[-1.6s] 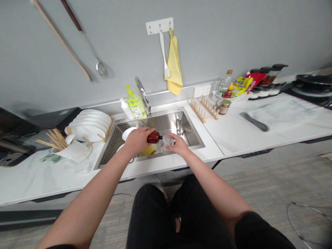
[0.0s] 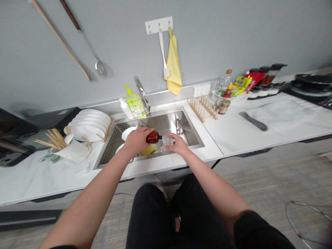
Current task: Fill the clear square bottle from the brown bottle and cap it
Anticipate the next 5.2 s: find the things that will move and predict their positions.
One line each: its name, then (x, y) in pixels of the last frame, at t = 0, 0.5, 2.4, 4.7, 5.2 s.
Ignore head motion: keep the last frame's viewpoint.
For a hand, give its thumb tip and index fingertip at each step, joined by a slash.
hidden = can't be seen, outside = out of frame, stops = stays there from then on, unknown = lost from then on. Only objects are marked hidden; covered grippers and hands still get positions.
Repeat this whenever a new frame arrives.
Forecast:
brown bottle: (151, 137) (151, 139) (140, 152) (229, 127) (229, 127)
clear square bottle: (168, 141) (168, 141) hidden (212, 135) (213, 136)
left hand: (150, 140)/(154, 131) (150, 144)/(153, 132) (147, 157)/(139, 146) (142, 157)/(140, 151) (142, 157)/(141, 151)

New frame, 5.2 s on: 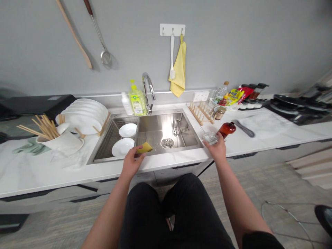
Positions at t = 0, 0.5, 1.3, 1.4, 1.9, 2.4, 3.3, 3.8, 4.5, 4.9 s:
clear square bottle: (210, 138) (210, 139) (185, 154) (185, 154) (184, 157) (182, 165) (175, 212) (178, 219) (176, 223) (176, 221)
white pump cap: (80, 160) (80, 160) (74, 166) (74, 166) (79, 162) (93, 161) (182, 244) outside outside (184, 247)
left hand: (144, 153)/(142, 148) (135, 153)/(131, 147) (82, 167)/(70, 167) (81, 167)/(72, 167) (85, 163)/(76, 162) (89, 167)/(89, 162) (180, 230)/(177, 227) (181, 246)/(187, 220) (184, 246)/(177, 214) (182, 242)/(175, 211)
right hand: (203, 140)/(216, 133) (204, 140)/(215, 135) (180, 160)/(186, 147) (180, 161)/(186, 148) (180, 166)/(185, 151) (181, 175)/(185, 158) (176, 238)/(176, 208) (180, 248)/(179, 216) outside/(180, 220) outside/(179, 216)

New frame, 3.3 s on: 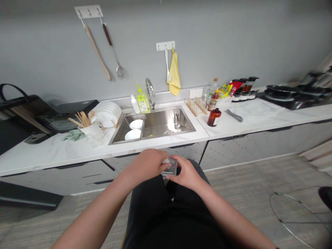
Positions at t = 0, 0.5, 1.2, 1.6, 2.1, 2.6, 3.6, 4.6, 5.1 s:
clear square bottle: (170, 167) (171, 170) (170, 172) (170, 172) (171, 172) (169, 171) (171, 174) (198, 119) (197, 118)
white pump cap: (166, 162) (168, 168) (168, 167) (168, 167) (169, 166) (168, 167) (167, 168) (198, 116) (198, 115)
left hand: (168, 163)/(166, 164) (168, 170)/(172, 158) (171, 174)/(166, 156) (170, 172)/(166, 157) (165, 168)/(163, 153) (170, 173)/(166, 156) (172, 172)/(169, 159) (143, 139)/(140, 134) (143, 139)/(140, 134)
right hand: (168, 177)/(168, 158) (170, 181)/(170, 162) (170, 183)/(169, 162) (169, 184)/(169, 162) (169, 183)/(169, 161) (169, 183)/(169, 161) (170, 185)/(169, 162) (193, 120)/(201, 116) unknown

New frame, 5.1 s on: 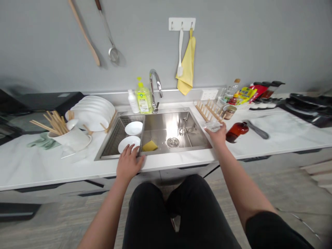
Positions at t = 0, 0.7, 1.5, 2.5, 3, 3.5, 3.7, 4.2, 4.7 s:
clear square bottle: (69, 151) (78, 158) (97, 160) (187, 227) (189, 215) (186, 224) (190, 214) (189, 222) (188, 230)
white pump cap: hidden hidden (94, 157) (184, 225) (182, 214) (177, 234) (183, 224) (181, 236) (178, 245)
left hand: (144, 155)/(140, 147) (93, 151)/(72, 151) (106, 160)/(96, 158) (196, 239)/(196, 221) (190, 226)/(182, 198) (195, 236)/(182, 198) (194, 242)/(186, 204) (193, 247)/(191, 214) (193, 246)/(193, 218)

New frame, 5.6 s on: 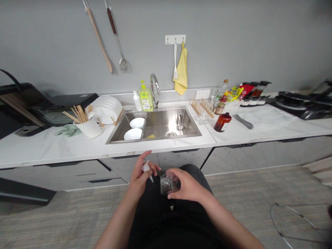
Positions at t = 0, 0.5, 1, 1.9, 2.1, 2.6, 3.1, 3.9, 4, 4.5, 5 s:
clear square bottle: (169, 183) (169, 175) (170, 172) (170, 172) (170, 172) (173, 169) (172, 166) (173, 156) (175, 155) (193, 152) (227, 151)
white pump cap: (147, 168) (148, 161) (151, 161) (158, 167) (159, 166) (137, 159) (96, 148) (89, 140) (87, 140) hidden hidden
left hand: (152, 167)/(151, 152) (150, 158)/(150, 151) (155, 158)/(154, 151) (162, 167)/(163, 157) (162, 167)/(163, 160) (139, 160)/(136, 158) (97, 143)/(94, 144) (96, 140)/(90, 142) (96, 140)/(90, 142) (117, 132)/(112, 129) (214, 128)/(210, 117)
right hand: (169, 198)/(166, 174) (166, 188)/(166, 168) (165, 183)/(168, 163) (167, 183)/(167, 164) (168, 182)/(168, 163) (171, 180)/(171, 162) (169, 175)/(171, 159) (169, 165)/(172, 150) (171, 164)/(174, 150) (188, 158)/(191, 145) (221, 155)/(225, 146)

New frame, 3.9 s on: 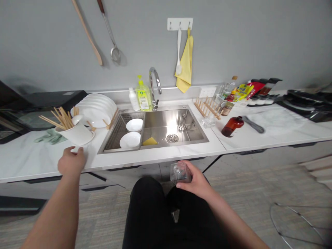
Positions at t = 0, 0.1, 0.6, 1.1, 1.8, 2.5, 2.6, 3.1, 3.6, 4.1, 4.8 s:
brown bottle: (232, 126) (232, 126) (232, 126) (232, 126) (233, 125) (168, 135) (160, 132) (157, 116) stops
clear square bottle: (180, 173) (182, 171) (203, 166) (243, 165) (251, 165) (202, 144) (190, 136) (173, 119) (167, 119) stops
white pump cap: (76, 150) (74, 150) hidden hidden hidden hidden hidden (84, 150) stops
left hand: (85, 150)/(77, 153) (84, 150)/(76, 153) (110, 142)/(103, 138) (226, 136)/(220, 122) (240, 134)/(231, 122) (175, 141)/(165, 131) (166, 137)/(157, 127) (160, 123)/(155, 113) (157, 122)/(156, 112) (156, 121)/(154, 111) (154, 120)/(155, 111)
right hand: (176, 185)/(178, 164) (178, 184)/(180, 163) (199, 176)/(201, 157) (237, 170)/(239, 158) (245, 170)/(249, 158) (198, 151)/(201, 137) (186, 143)/(189, 131) (171, 125)/(172, 118) (165, 125)/(166, 119) (165, 122)/(167, 115) (164, 122)/(166, 114)

